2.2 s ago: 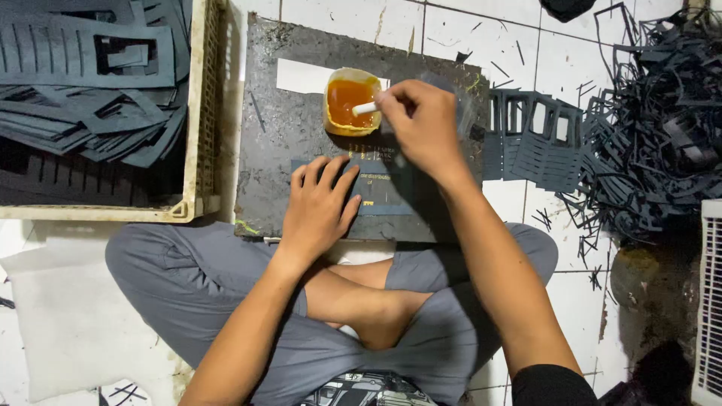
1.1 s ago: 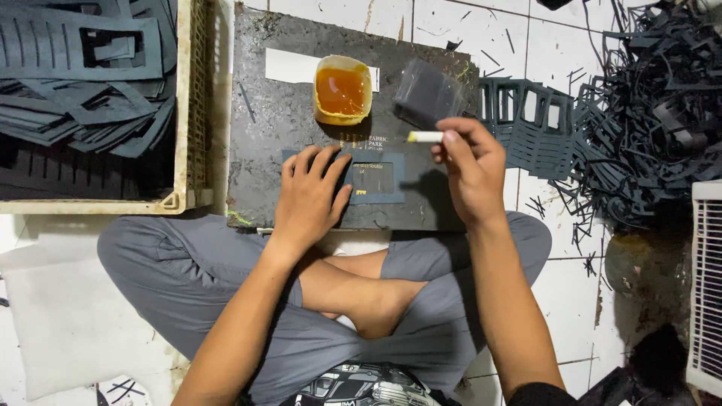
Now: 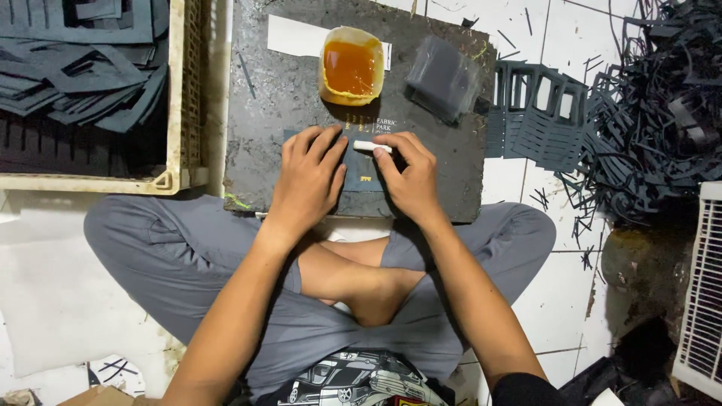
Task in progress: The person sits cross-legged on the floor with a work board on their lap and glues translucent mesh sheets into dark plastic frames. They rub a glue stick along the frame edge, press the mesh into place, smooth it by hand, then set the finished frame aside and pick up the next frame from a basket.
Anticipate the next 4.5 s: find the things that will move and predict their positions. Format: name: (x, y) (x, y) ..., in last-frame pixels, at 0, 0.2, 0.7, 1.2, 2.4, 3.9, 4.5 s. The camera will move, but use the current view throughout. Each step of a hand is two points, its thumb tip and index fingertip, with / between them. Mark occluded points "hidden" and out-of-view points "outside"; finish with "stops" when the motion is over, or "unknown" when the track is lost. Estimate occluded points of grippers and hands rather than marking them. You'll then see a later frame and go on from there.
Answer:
white glue applicator stick: (371, 147) (371, 151) (369, 169) (366, 184) (420, 175) (422, 124) (409, 152)
right hand: (375, 150)/(374, 143) (376, 154)/(373, 147) (373, 170)/(369, 165) (374, 188)/(368, 184) (427, 179)/(427, 173) (440, 129)/(436, 117) (412, 162)/(418, 157)

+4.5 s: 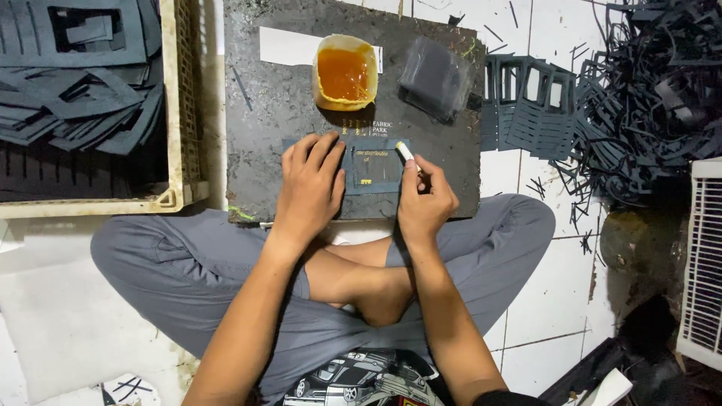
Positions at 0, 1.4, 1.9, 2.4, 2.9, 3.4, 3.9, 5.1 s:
white glue applicator stick: (406, 153) (416, 154) (415, 151) (414, 171) (426, 184) (395, 188) (374, 190) hidden
right hand: (410, 164)/(416, 158) (422, 161)/(423, 154) (424, 157)/(423, 152) (425, 175)/(422, 171) (436, 191)/(436, 185) (398, 197)/(397, 193) (376, 201)/(375, 196) (433, 117)/(446, 95)

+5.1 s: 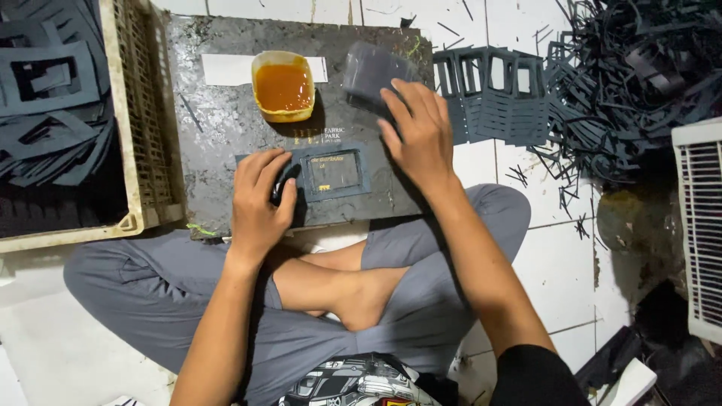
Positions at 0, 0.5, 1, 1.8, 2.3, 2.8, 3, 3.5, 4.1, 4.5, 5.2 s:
translucent window sheet: hidden (348, 214) (337, 237) (350, 236) (413, 193) (404, 200) (384, 186) (339, 174) stops
translucent window sheet: hidden hidden hidden hidden (357, 173) (367, 92) (375, 82) hidden hidden hidden hidden
left hand: (292, 177)/(291, 154) (346, 228)/(344, 196) (336, 242)/(332, 218) (346, 239)/(339, 222) (326, 177)/(333, 165) (360, 111)/(335, 87) (344, 168)/(353, 171) (311, 186)/(309, 186) (307, 169)/(303, 181) stops
right hand: (380, 116)/(383, 93) (353, 225)/(355, 220) (346, 253)/(356, 230) (367, 244)/(360, 238) (466, 196)/(459, 191) (434, 205)/(438, 190) (412, 206)/(414, 189) (365, 187)/(362, 195) (370, 175)/(372, 186) (367, 175)/(376, 189) (365, 176)/(377, 191)

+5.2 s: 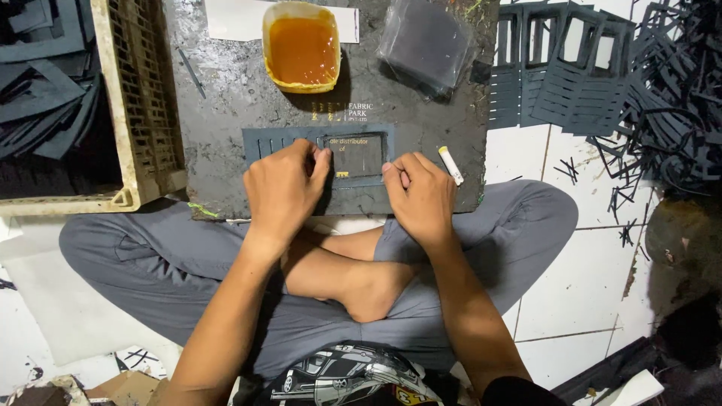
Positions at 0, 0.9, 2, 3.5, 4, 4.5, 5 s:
left hand: (323, 151)/(311, 163) (312, 147)/(299, 145) (326, 160)/(322, 130) (323, 162)/(318, 129) (318, 165)/(321, 130) stops
right hand: (387, 166)/(399, 186) (388, 165)/(403, 186) (361, 159)/(350, 128) (373, 179)/(377, 140) (375, 188)/(382, 142) (366, 200)/(364, 161) (341, 207)/(335, 169)

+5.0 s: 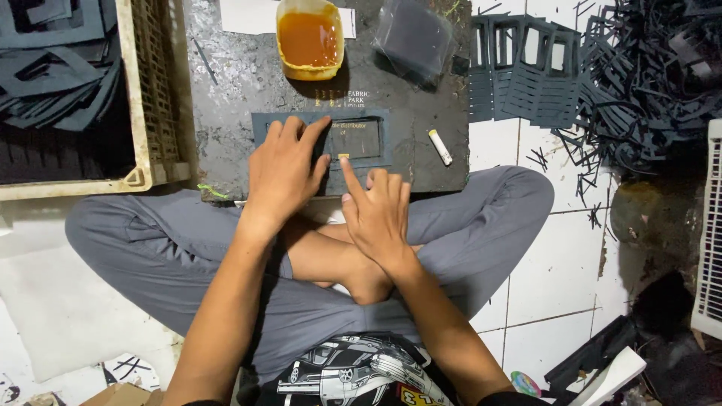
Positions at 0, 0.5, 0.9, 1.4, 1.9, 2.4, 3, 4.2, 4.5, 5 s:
left hand: (324, 156)/(324, 122) (324, 153)/(325, 122) (325, 156)/(325, 120) (325, 154)/(327, 121) (317, 138)/(328, 122) (312, 137)/(325, 116) (314, 126)/(313, 95) (324, 121)/(298, 97) (309, 117)/(300, 96) (340, 193)/(323, 126)
right hand: (345, 196)/(339, 160) (384, 187)/(377, 157) (382, 184)/(388, 151) (375, 175)/(387, 144) (336, 161)/(325, 133) (336, 183)/(327, 162) (336, 186)/(326, 163) (381, 149)/(384, 124) (384, 162)/(390, 134) (389, 191)/(422, 158)

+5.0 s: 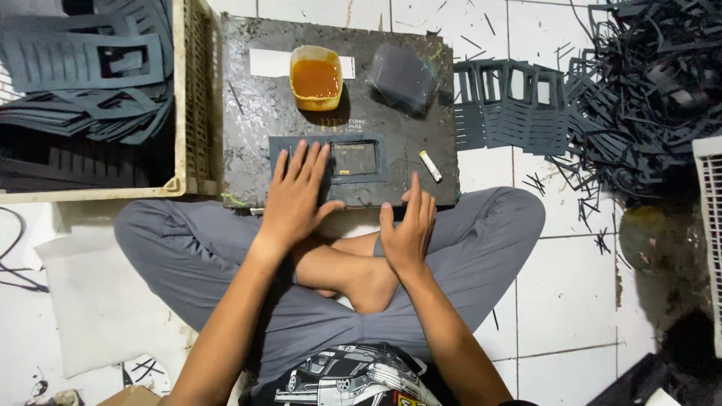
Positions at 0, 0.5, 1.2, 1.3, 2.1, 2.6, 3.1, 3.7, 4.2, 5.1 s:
white glue applicator stick: (430, 166) (430, 166) (430, 166) (430, 166) (430, 166) (427, 153) (400, 165) (398, 169) (420, 167) (353, 96)
dark slotted frame with window: (329, 159) (355, 193) (499, 173) (514, 141) hidden hidden hidden hidden hidden hidden
dark slotted frame with window: (88, 61) (88, 61) (88, 61) (88, 61) (88, 61) (88, 61) (88, 61) (50, 63) (308, 164) (335, 154)
translucent window sheet: (354, 159) (374, 181) (515, 149) (531, 115) hidden hidden hidden hidden hidden hidden
left hand: (343, 206)/(327, 147) (359, 220)/(357, 212) (316, 162)/(321, 158) (317, 160)/(322, 157) (312, 155)/(309, 163) (294, 161)/(302, 180) (135, 100)/(110, 77) (132, 78)/(129, 77) (359, 182)/(357, 162) (337, 170)/(338, 142)
right hand: (385, 203)/(412, 173) (374, 219)/(378, 206) (530, 174)/(541, 163) (543, 146)/(555, 132) (453, 167)/(456, 157) (428, 163)/(428, 153) (404, 176)/(410, 159) (401, 181)/(409, 164) (424, 176)/(434, 164) (362, 104)/(364, 93)

